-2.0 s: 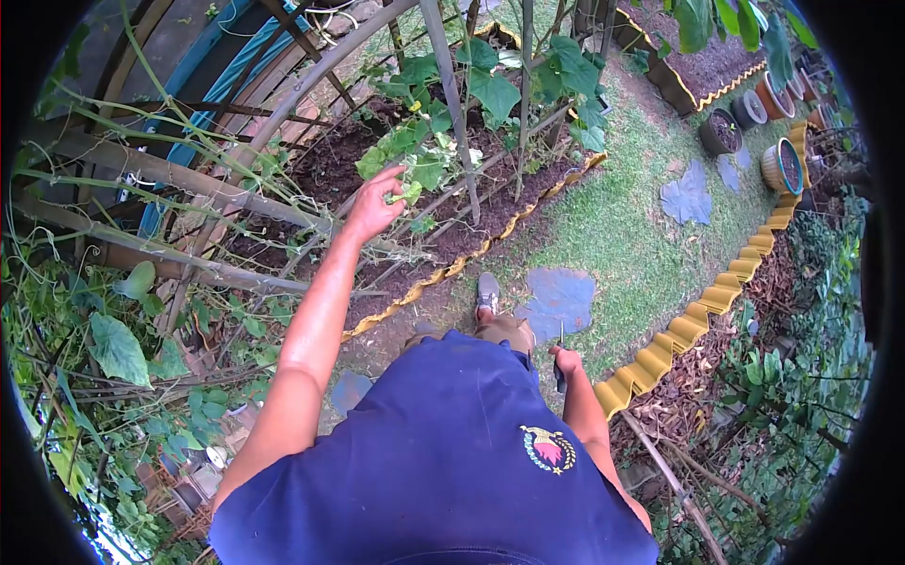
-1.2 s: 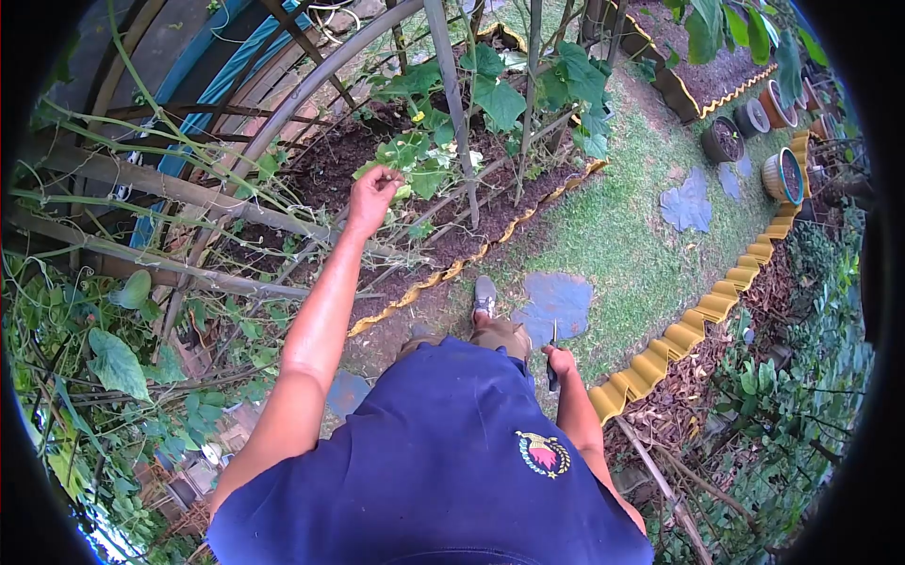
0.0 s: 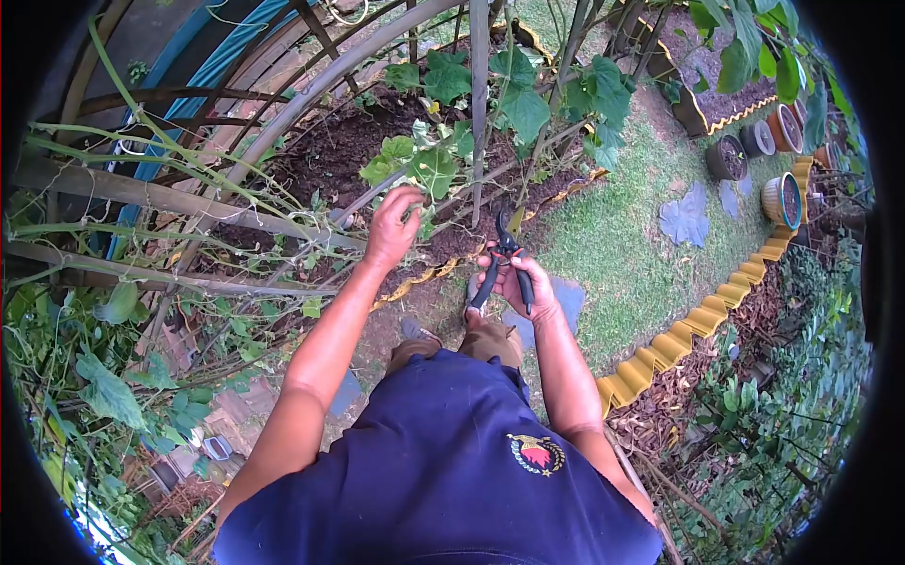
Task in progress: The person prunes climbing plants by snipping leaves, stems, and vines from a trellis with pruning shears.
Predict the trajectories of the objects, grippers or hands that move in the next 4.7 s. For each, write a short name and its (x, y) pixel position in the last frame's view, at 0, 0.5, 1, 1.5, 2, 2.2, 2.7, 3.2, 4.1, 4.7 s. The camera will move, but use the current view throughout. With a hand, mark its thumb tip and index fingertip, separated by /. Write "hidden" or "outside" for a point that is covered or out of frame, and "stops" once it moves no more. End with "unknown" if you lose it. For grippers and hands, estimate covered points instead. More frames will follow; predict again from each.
black pruning shears: (505, 254) (496, 260) (484, 254) (482, 219) (470, 206) (459, 187) (442, 176) (451, 187) (485, 273) (447, 199)
leafy green vine: (420, 164) (433, 150) (440, 144) (434, 137) (436, 130) (436, 127) (437, 126) (439, 121) (413, 108) (417, 104)
yellowish leaf: (385, 162) (398, 180) (399, 169) (395, 155) (406, 166) (408, 173) (410, 181) (410, 180) (419, 182) hidden
left hand: (417, 210)/(421, 197) (393, 164)/(392, 159) (385, 144)/(388, 142) (385, 132)/(380, 124) (400, 150)/(399, 124) (401, 156)/(400, 124) (405, 164)/(413, 131) (401, 163)/(402, 115) (375, 115)/(350, 84) (370, 118)/(345, 89)
right hand: (517, 259)/(491, 245) (502, 265)/(480, 252) (475, 265)/(483, 237) (474, 234)/(485, 205) (468, 230)/(481, 195) (464, 215)/(479, 177) (447, 209)/(465, 189) (456, 217)/(473, 192) (480, 291)/(488, 263) (446, 222)/(450, 170)

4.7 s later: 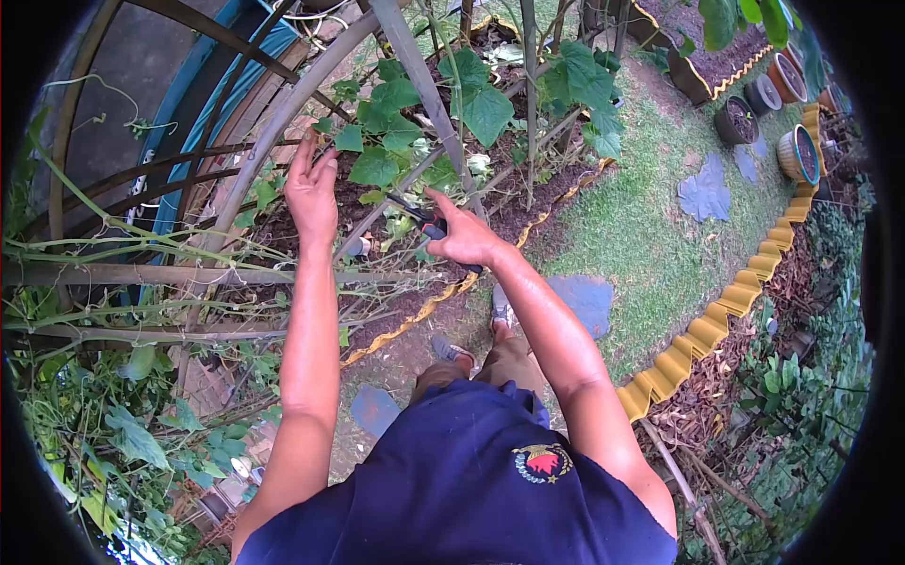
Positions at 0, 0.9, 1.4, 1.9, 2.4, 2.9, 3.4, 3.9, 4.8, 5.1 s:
black pruning shears: (431, 225) (423, 235) (422, 240) (423, 241) (428, 236) (467, 204) (450, 194) (448, 194) (471, 256) (474, 252)
leafy green vine: (379, 134) (389, 129) (391, 143) (404, 148) (398, 159) (398, 164) (386, 170) (356, 173) (322, 184) (304, 206)
left hand: (333, 160)/(305, 135) (356, 129)/(343, 110) (384, 166)/(382, 150) (412, 173)/(411, 151) (383, 185)/(385, 168) (381, 185)/(379, 167) (364, 183)/(364, 163) (341, 185)/(333, 168) (314, 192)/(303, 179) (309, 216)/(296, 202)
right hand: (433, 249)/(432, 193) (427, 260)/(417, 221) (426, 266)/(417, 227) (426, 265)/(418, 227) (435, 264)/(425, 215) (461, 221)/(465, 195) (448, 215)/(450, 201) (439, 214)/(441, 196) (465, 272)/(463, 252) (469, 270)/(464, 246)

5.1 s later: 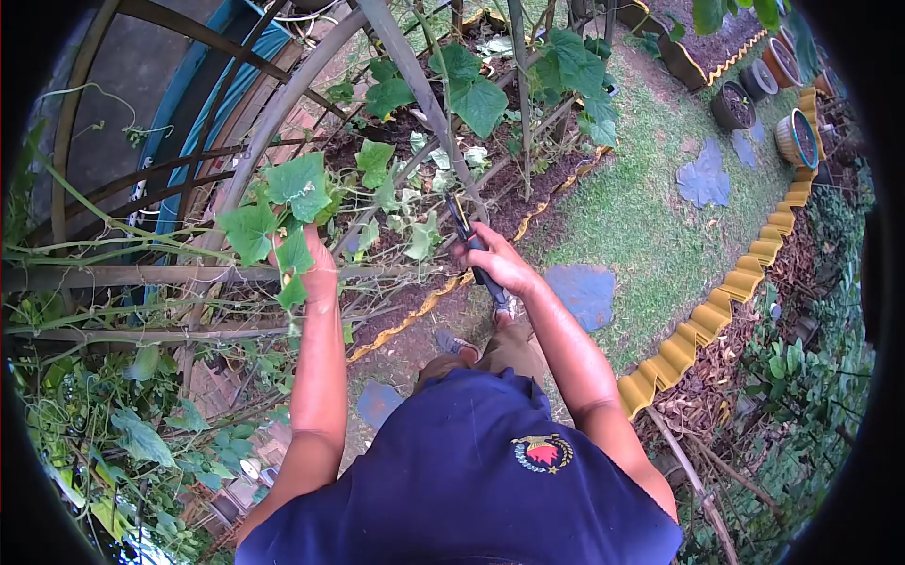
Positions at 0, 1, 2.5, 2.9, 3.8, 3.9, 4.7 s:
black pruning shears: (471, 242) (415, 288) (456, 287) (463, 284) (487, 283) (491, 279) (504, 279)
leafy green vine: (301, 202) (337, 163) (233, 148) outside outside outside outside
left hand: (306, 211)/(293, 199) (309, 178)/(303, 166) (190, 162)/(173, 132) (218, 12)/outside outside outside/(267, 0) outside
right hand: (467, 259)/(461, 236) (423, 304)/(398, 288) (463, 305)/(438, 285) (470, 297)/(446, 280) (493, 294)/(473, 283) (497, 292)/(477, 281) (509, 291)/(488, 281)

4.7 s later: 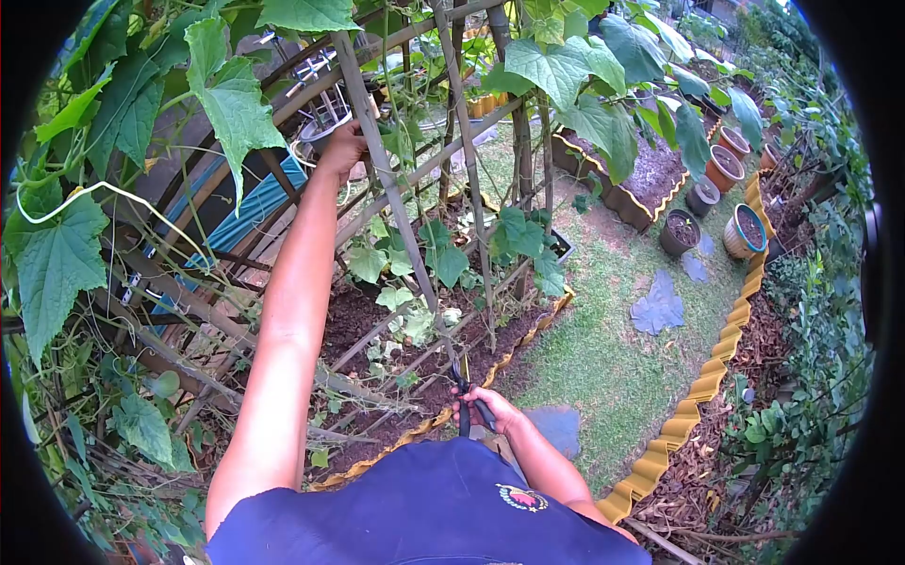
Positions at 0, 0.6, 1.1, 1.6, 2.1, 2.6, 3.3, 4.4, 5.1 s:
black pruning shears: (464, 390) (454, 245) (425, 177) (409, 157) (404, 180) (403, 183) (408, 173) (381, 131) (389, 133)
leafy green vine: (396, 138) (398, 134) (398, 133) (394, 120) (403, 116) (404, 118) (419, 101) (410, 84) (409, 79)
left hand: (379, 138)/(381, 127) (354, 130)/(372, 127) (375, 129)/(377, 127) (381, 126)/(380, 124) (382, 129)/(385, 128) (382, 127)/(385, 122) (376, 122)/(383, 117) (360, 116)/(378, 121) (378, 65)/(387, 40)
right hand: (467, 397)/(452, 393) (458, 265)/(438, 239) (425, 201)/(411, 170) (401, 173)/(399, 145) (396, 198)/(406, 155) (397, 201)/(410, 155) (402, 194)/(419, 126) (379, 153)/(388, 95) (379, 145)/(379, 105)

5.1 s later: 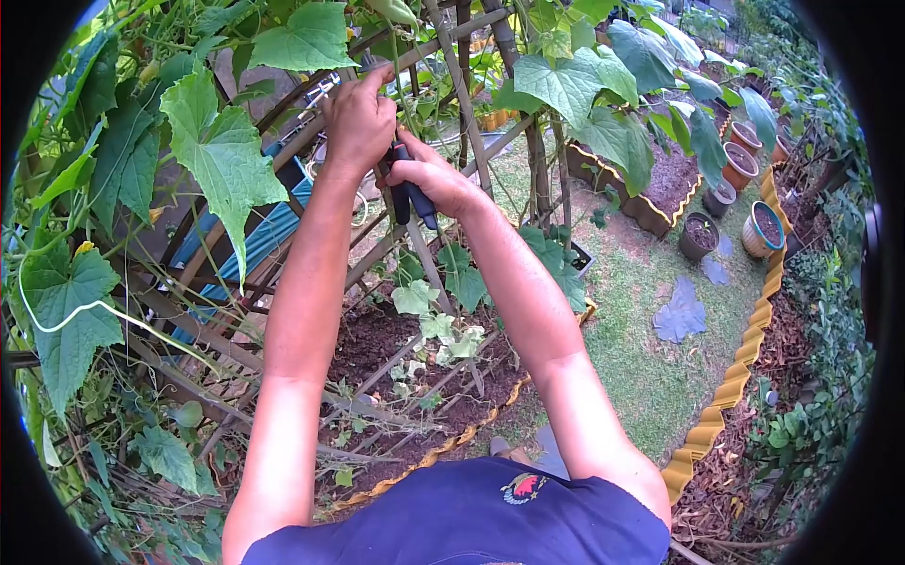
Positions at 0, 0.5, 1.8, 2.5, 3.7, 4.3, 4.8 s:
black pruning shears: (400, 164) (401, 163) (397, 168) (402, 174) (469, 162) (477, 158) (445, 169)
leafy green vine: (416, 107) (422, 104) (420, 107) (419, 126) (424, 126) (414, 131) (431, 128)
left hand: (383, 95)/(390, 67) (397, 88)/(412, 58) (402, 87)/(417, 56) (392, 120)/(411, 97) (405, 121)/(419, 101) (393, 114)/(408, 93) (422, 116)/(436, 99)
right hand: (390, 179)/(388, 135) (402, 179)/(387, 144) (399, 193)/(384, 141) (401, 198)/(384, 148) (477, 188)/(454, 145) (492, 176)/(459, 139) (460, 177)/(431, 153)

